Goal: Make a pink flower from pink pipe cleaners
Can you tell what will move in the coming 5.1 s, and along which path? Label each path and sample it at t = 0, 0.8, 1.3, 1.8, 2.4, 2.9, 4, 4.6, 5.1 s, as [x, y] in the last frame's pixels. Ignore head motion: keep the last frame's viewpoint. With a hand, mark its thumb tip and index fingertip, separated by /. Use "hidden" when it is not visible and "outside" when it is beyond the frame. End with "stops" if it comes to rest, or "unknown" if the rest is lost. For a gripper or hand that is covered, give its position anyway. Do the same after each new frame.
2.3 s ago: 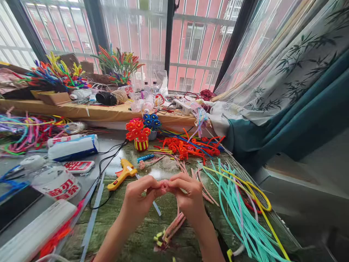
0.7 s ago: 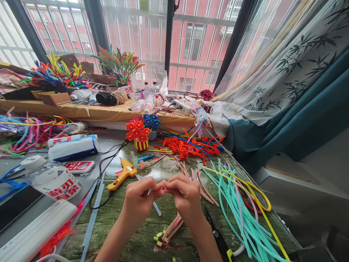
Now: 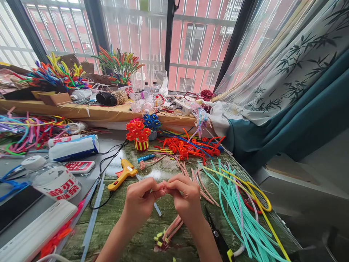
pink pipe cleaner flower: [163, 187] [163, 187] [163, 187] [162, 181] [161, 178] [161, 177] [162, 180] [165, 183] [164, 191]
left hand: [162, 188]/[154, 200] [162, 188]/[156, 200] [162, 188]/[156, 200] [163, 185]/[159, 186] [156, 175]/[159, 176] [163, 183]/[163, 176] [164, 186]/[164, 178] [165, 191]/[162, 175] [171, 197]/[169, 182]
right hand: [169, 184]/[163, 194] [170, 185]/[164, 195] [169, 186]/[163, 194] [164, 185]/[160, 177] [158, 186]/[155, 186] [159, 184]/[155, 188] [160, 186]/[156, 187] [163, 183]/[160, 189] [161, 189]/[159, 197]

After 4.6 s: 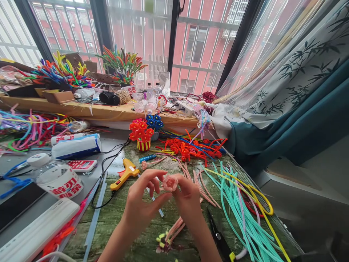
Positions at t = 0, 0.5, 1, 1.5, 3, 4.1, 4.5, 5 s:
pink pipe cleaner flower: [170, 183] [169, 192] [168, 194] [171, 192] [171, 186] [170, 188] [171, 192] [173, 194]
left hand: [170, 191]/[167, 176] [176, 198]/[174, 183] [175, 198]/[173, 190] [178, 203]/[174, 180] [163, 188]/[169, 180] [160, 186]/[165, 180] [169, 192]/[172, 185] [176, 203]/[176, 189]
right hand: [168, 184]/[164, 190] [165, 190]/[164, 197] [164, 192]/[163, 199] [166, 193]/[166, 198] [172, 186]/[169, 187] [171, 186]/[170, 186] [168, 190]/[166, 193] [171, 190]/[169, 194]

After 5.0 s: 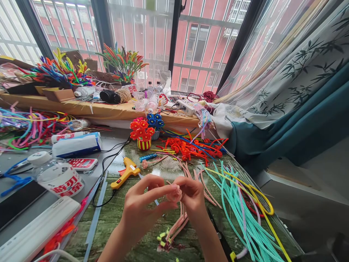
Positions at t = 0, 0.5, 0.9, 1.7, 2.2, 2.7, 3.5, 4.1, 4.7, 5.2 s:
pink pipe cleaner flower: [175, 194] [175, 193] [175, 192] [176, 196] [153, 178] [151, 173] [161, 169] [167, 170] [172, 186] [172, 169]
left hand: [178, 202]/[178, 189] [172, 193]/[177, 189] [170, 192]/[176, 189] [178, 198]/[178, 188] [161, 180]/[156, 192] [158, 177]/[159, 177] [166, 181]/[169, 183] [168, 184]/[169, 188] [167, 187]/[170, 191] [161, 177]/[160, 181]
right hand: [172, 189]/[170, 193] [173, 189]/[171, 194] [172, 189]/[171, 194] [170, 194]/[170, 202] [156, 197]/[150, 206] [149, 195]/[148, 200] [163, 181]/[161, 186] [167, 175]/[164, 177] [169, 185]/[166, 186] [172, 172]/[168, 174]

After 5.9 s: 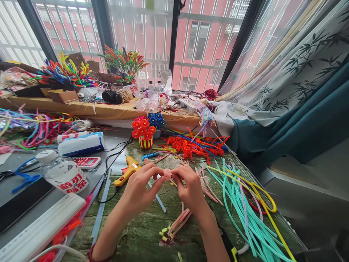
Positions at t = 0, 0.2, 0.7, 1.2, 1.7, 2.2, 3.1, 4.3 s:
left hand: [165, 177]/[166, 179] [166, 176]/[165, 181] [165, 177]/[165, 182] [165, 177]/[165, 184] [162, 178]/[162, 187] [163, 177]/[163, 183] [169, 180]/[169, 183] [162, 178]/[164, 184]

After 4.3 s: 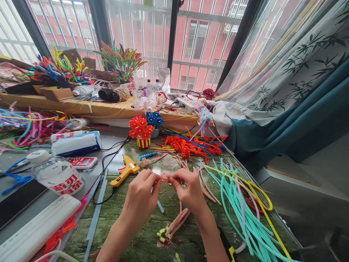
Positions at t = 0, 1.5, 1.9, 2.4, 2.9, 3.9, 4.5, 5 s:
left hand: [160, 178]/[161, 185] [168, 182]/[169, 183] [167, 181]/[168, 184] [166, 183]/[168, 185] [166, 182]/[168, 184] [163, 180]/[165, 185] [162, 179]/[164, 184] [161, 182]/[162, 187]

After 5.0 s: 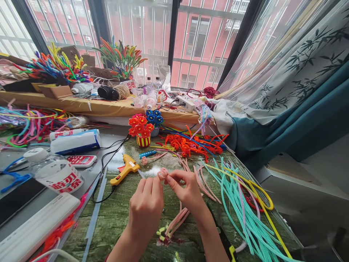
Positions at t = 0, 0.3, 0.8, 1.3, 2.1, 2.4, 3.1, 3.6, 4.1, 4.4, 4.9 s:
pink pipe cleaner flower: [162, 175] [170, 172] [169, 177] [168, 178] [165, 178] [165, 179] [164, 176] [164, 174] [164, 175] [164, 175] [170, 174]
left hand: [161, 180]/[162, 186] [161, 178]/[162, 179] [166, 181]/[168, 182] [166, 182]/[167, 185] [168, 181]/[164, 186] [168, 181]/[165, 187] [160, 178]/[161, 185] [162, 179]/[161, 188] [162, 180]/[161, 192] [162, 180]/[161, 192] [162, 177]/[163, 181]
right hand: [166, 176]/[162, 183] [174, 171]/[172, 181] [173, 175]/[172, 186] [170, 175]/[172, 189] [168, 179]/[166, 185] [167, 179]/[167, 186] [168, 176]/[166, 182] [167, 176]/[164, 182] [166, 179]/[163, 185] [166, 179]/[163, 185] [174, 173]/[172, 182]

